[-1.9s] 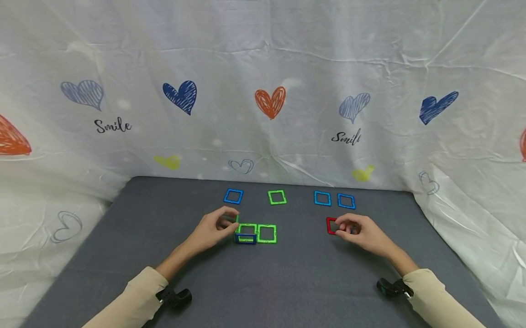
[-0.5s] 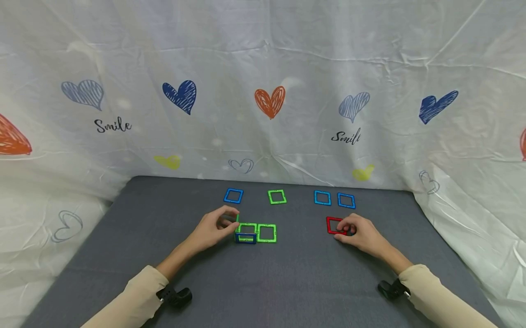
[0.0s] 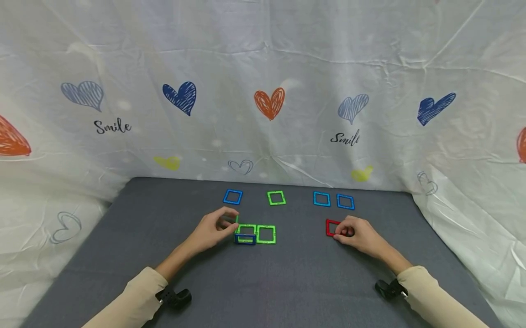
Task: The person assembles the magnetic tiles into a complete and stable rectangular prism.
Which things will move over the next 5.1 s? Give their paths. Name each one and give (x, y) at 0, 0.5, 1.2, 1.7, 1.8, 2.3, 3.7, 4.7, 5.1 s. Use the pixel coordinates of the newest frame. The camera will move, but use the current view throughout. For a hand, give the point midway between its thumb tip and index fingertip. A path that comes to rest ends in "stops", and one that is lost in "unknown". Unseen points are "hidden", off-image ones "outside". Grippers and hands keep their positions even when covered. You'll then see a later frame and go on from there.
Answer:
red and green square magnetic tile: (334, 228) (332, 225) (321, 221) (311, 223) (310, 224) (303, 228) (291, 228) (282, 234) (276, 238)
right hand: (334, 238) (333, 233) (324, 226) (314, 225) (312, 225) (306, 225) (295, 225) (284, 230) (277, 234)

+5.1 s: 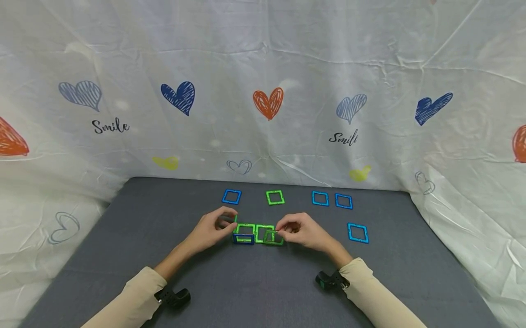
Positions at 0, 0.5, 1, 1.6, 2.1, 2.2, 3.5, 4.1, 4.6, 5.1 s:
red and green square magnetic tile: (275, 238) (268, 240) (265, 239) (264, 239) (264, 239) (264, 239) (265, 241) (265, 240) (262, 243) (257, 245)
left hand: (235, 221) (235, 221) (235, 221) (235, 221) (235, 221) (236, 221) (225, 233) (233, 233) (231, 231) (234, 223)
right hand: (276, 234) (271, 235) (267, 236) (266, 237) (265, 238) (265, 238) (278, 228) (271, 229) (272, 235) (276, 244)

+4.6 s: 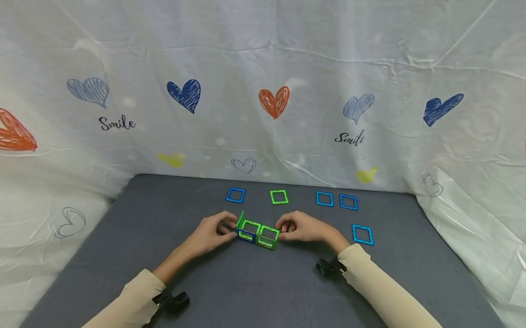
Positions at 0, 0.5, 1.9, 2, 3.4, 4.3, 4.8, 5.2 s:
red and green square magnetic tile: (265, 242) (261, 244) (254, 242) (254, 242) (255, 222) (272, 214) (281, 215) (284, 216)
partly built magnetic tile box: (257, 233) (260, 232) (262, 229) (262, 229) (268, 228) (283, 225) (291, 226) (295, 228)
left hand: (235, 229) (238, 222) (240, 232) (242, 235) (247, 225) (264, 212) (273, 213) (275, 214)
right hand: (275, 235) (280, 244) (272, 218) (270, 215) (287, 227) (300, 236) (309, 238) (313, 240)

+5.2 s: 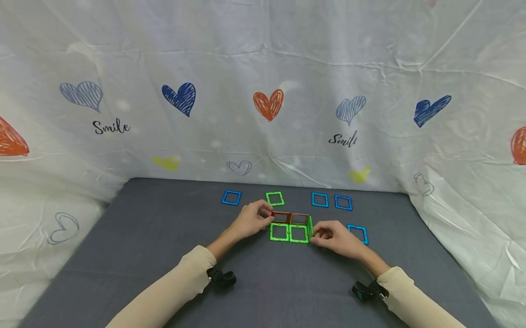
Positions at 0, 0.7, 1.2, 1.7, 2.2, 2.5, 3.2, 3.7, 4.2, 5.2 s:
blue square magnetic tile: (232, 198) (232, 198) (232, 198) (232, 198) (232, 198) (232, 197) (229, 201) (223, 208) (221, 211) (235, 217)
left hand: (271, 215) (234, 222) (225, 212) (227, 205) (227, 202) (226, 204) (222, 208) (217, 214) (214, 217) (228, 215)

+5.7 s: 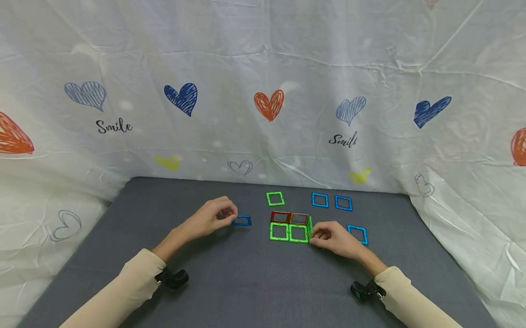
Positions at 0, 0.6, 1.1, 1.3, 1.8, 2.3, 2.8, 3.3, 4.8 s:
blue square magnetic tile: (242, 220) (255, 228) (268, 235) (272, 237) (281, 238) (289, 239) (297, 241) (301, 240) (301, 238)
left hand: (235, 219) (248, 225) (261, 232) (266, 233) (276, 235) (284, 235) (293, 235) stops

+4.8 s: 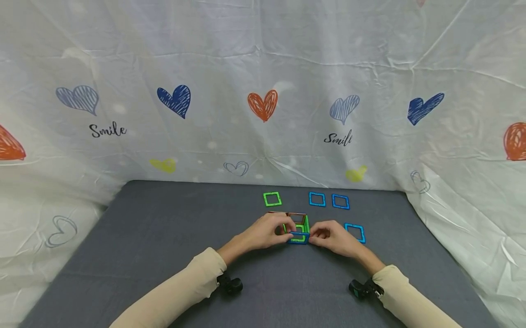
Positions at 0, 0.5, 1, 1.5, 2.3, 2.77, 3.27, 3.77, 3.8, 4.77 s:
green square magnetic tile: (272, 199) (272, 199) (272, 199) (272, 199) (272, 199) (272, 199) (272, 198) (270, 198) (269, 199) (249, 197)
left hand: (292, 236) (282, 233) (257, 230) (255, 216) (261, 205) (266, 201) (270, 205) (265, 205) (265, 205) (243, 203)

